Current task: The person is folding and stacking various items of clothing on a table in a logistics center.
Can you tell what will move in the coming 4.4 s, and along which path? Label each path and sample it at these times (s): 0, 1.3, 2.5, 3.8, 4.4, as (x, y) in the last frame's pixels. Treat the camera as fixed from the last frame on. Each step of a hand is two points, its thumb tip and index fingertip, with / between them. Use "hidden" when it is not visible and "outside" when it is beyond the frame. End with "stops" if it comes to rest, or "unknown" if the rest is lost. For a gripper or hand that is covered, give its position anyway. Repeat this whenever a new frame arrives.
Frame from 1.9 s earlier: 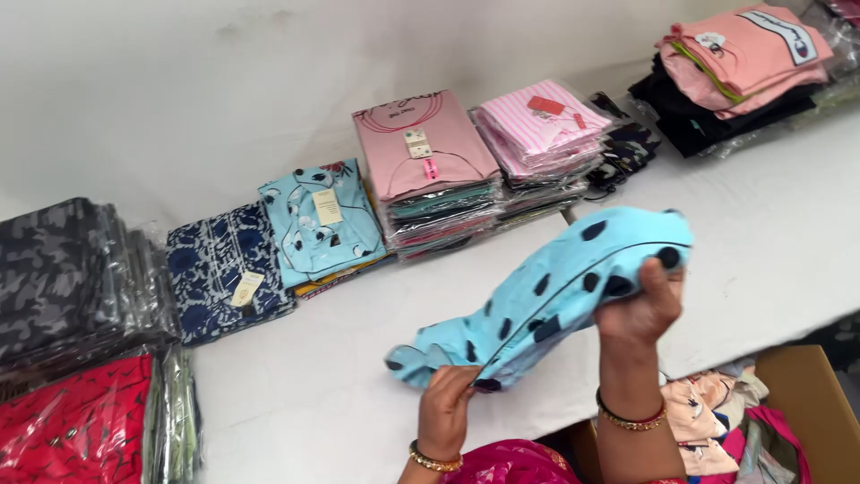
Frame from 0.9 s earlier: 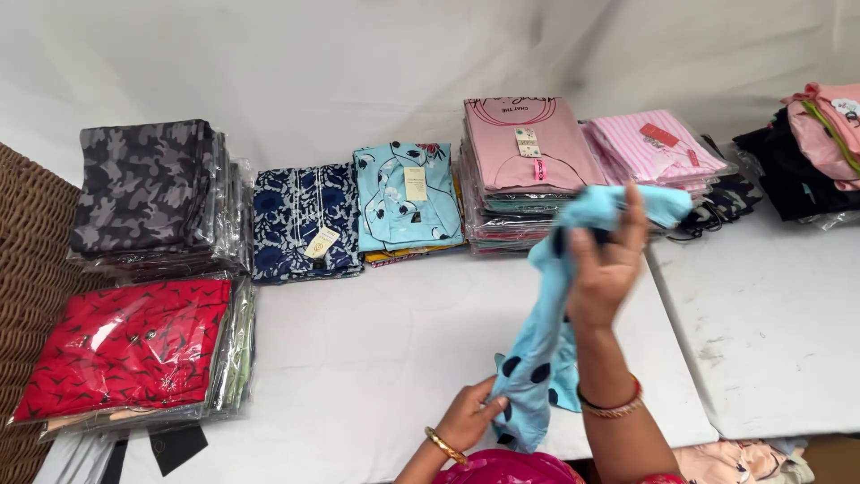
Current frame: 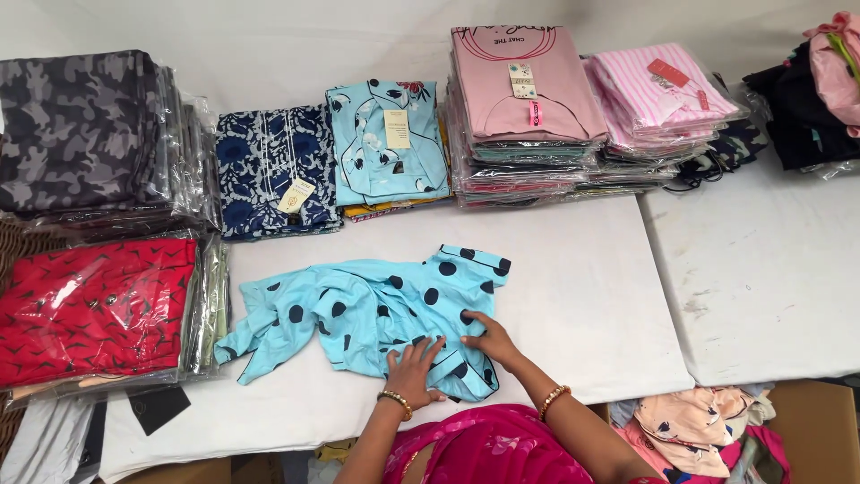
light blue polka-dot shirt: (383, 312) (621, 246) (426, 249) (443, 286) (438, 263)
left hand: (438, 395)/(443, 338) (293, 179)/(299, 167) (385, 357)/(392, 345) (353, 390)/(359, 389) (333, 306)/(315, 301)
right hand: (462, 341)/(465, 314) (715, 306)/(775, 260) (530, 286)/(546, 255) (576, 358)/(565, 341) (556, 293)/(578, 272)

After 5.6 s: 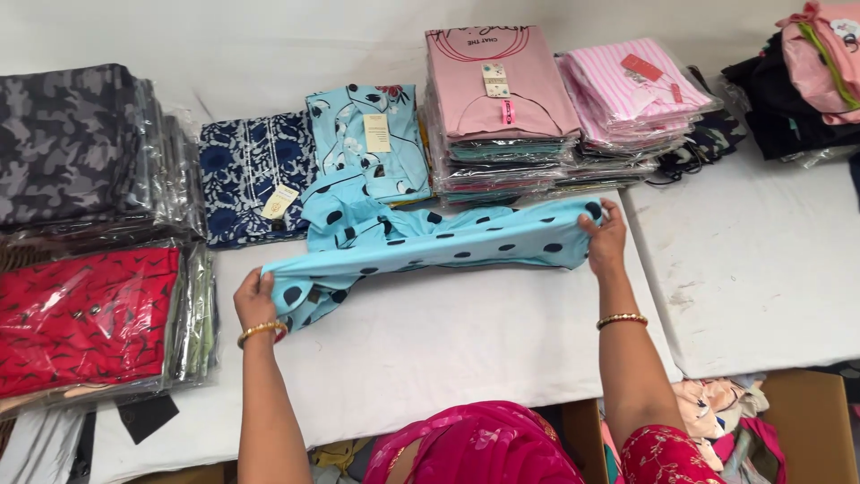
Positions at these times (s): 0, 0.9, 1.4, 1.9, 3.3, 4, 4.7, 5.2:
light blue polka-dot shirt: (423, 245) (426, 290) (430, 288) (426, 287) (432, 282) (427, 283) (415, 310) (424, 303)
left hand: (270, 274)/(273, 268) (326, 385)/(317, 376) (329, 400)/(316, 399) (375, 372)/(346, 331) (347, 317)/(333, 307) (306, 358)/(321, 339) (303, 430)/(321, 396) (358, 336)/(346, 318)
right hand: (578, 215)/(595, 198) (573, 326)/(572, 296) (584, 332)/(581, 309) (554, 287)/(563, 282) (571, 291)/(580, 280) (579, 307)/(573, 300) (581, 350)/(566, 335) (513, 320)/(504, 297)

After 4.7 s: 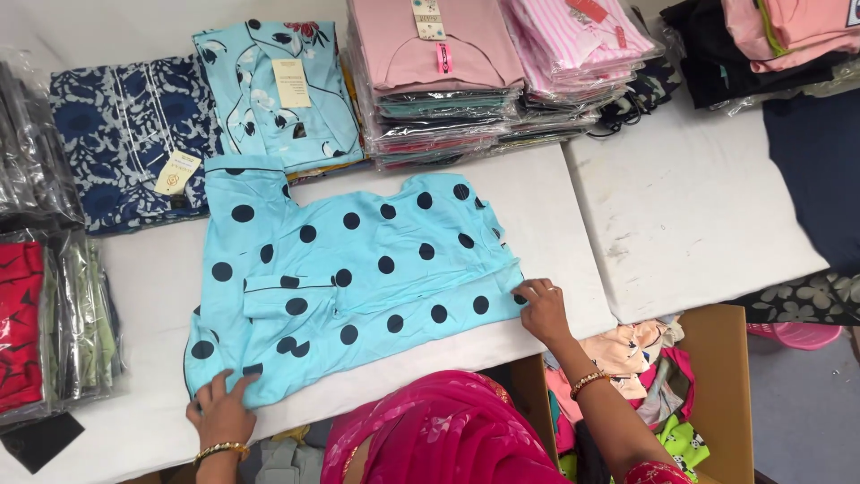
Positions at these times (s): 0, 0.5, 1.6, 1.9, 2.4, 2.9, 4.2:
light blue polka-dot shirt: (356, 282) (365, 275) (358, 286) (369, 288) (379, 269) (362, 272) (393, 307)
left hand: (242, 421)/(259, 382) (293, 316)/(276, 298) (292, 356)/(269, 337) (262, 337)/(245, 323) (250, 219)/(234, 219) (229, 220)/(226, 215) (237, 322)/(260, 277)
right hand: (528, 309)/(513, 296) (460, 285)/(450, 262) (454, 256)/(445, 246) (480, 202)/(478, 192) (481, 185)/(474, 173) (472, 177)/(474, 160) (491, 245)/(469, 214)

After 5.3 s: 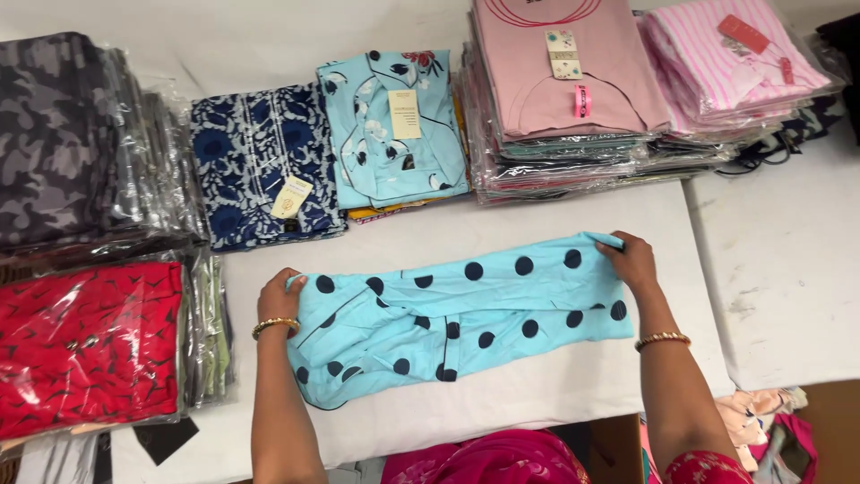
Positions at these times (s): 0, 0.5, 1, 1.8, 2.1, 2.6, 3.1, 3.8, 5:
light blue polka-dot shirt: (460, 316) (451, 299) (444, 296) (444, 297) (447, 297) stops
left hand: (308, 277)/(303, 277) (349, 303)/(333, 281) (356, 293)/(367, 278) (357, 344)/(363, 325) (365, 353)/(369, 343) (335, 320)/(332, 313) (335, 354)/(316, 330) (362, 342)/(325, 319) (299, 387)/(295, 369)
right hand: (598, 244)/(604, 242) (529, 294)/(535, 265) (460, 321)/(456, 287) (438, 306)/(435, 280) (433, 338)/(454, 299) (404, 324)/(402, 310) (391, 365)/(391, 318) (461, 355)/(451, 339) (529, 336)/(512, 313)

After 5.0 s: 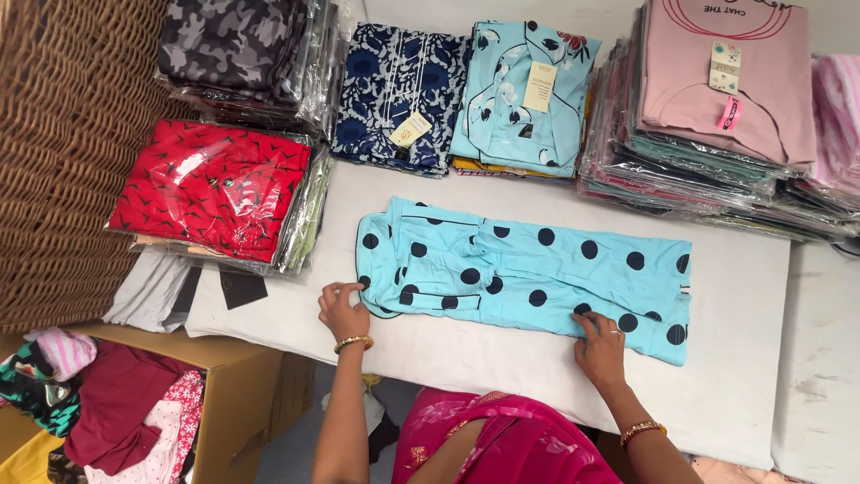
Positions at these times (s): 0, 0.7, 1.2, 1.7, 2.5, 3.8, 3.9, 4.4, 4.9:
light blue polka-dot shirt: (521, 276) (517, 276) (517, 276) (511, 276) (494, 264) (471, 274) (467, 271) stops
left hand: (359, 307)/(362, 290) (367, 301)/(367, 293) (371, 295)/(356, 285) (382, 292)/(370, 271) (455, 297)/(453, 267) (569, 304)/(559, 267) (557, 297)/(550, 261) (529, 287)/(530, 266) (541, 284)/(535, 259)
right hand: (583, 342)/(574, 315) (582, 330)/(580, 320) (583, 329)/(580, 321) (616, 353)/(618, 335) (643, 279)/(705, 263) (614, 301)/(614, 275) (605, 309)/(604, 282) (574, 340)/(566, 330) (572, 288)/(571, 267)

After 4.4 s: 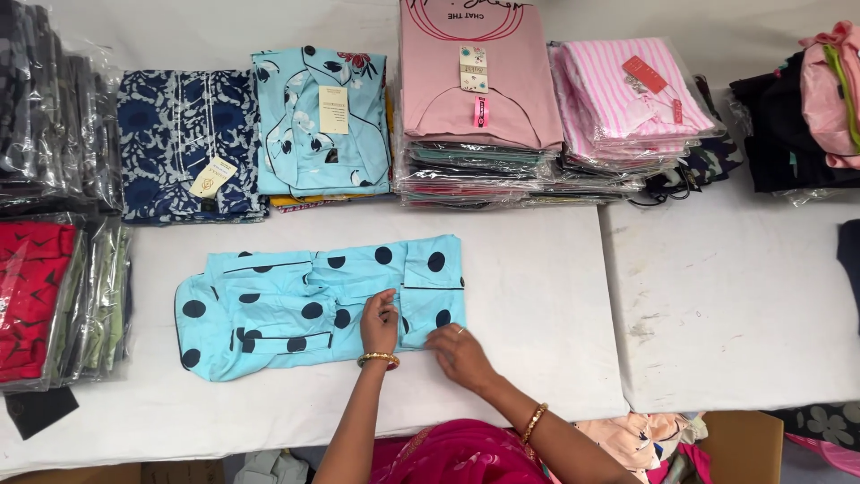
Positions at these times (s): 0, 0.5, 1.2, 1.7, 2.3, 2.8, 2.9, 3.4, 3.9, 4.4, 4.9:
light blue polka-dot shirt: (322, 305) (322, 311) (325, 311) (321, 310) (309, 308) (299, 313) (299, 316) (264, 323) (271, 311) (244, 312) (296, 344)
left hand: (395, 310)/(391, 290) (410, 302)/(398, 280) (413, 293)/(409, 279) (400, 290)/(402, 260) (382, 294)/(392, 283) (368, 327)/(352, 303) (361, 331)/(346, 308) (230, 348)/(228, 352) (246, 349)/(232, 345) (205, 393)/(179, 343) (253, 402)/(255, 382)
right hand: (438, 353)/(428, 345) (426, 303)/(419, 284) (431, 319)/(425, 307) (427, 319)/(422, 307) (393, 305)/(403, 272) (345, 279)/(327, 282) (346, 272)/(338, 276) (217, 278)/(216, 269) (229, 275)/(224, 253) (325, 277)/(306, 274) (378, 313)/(368, 313)

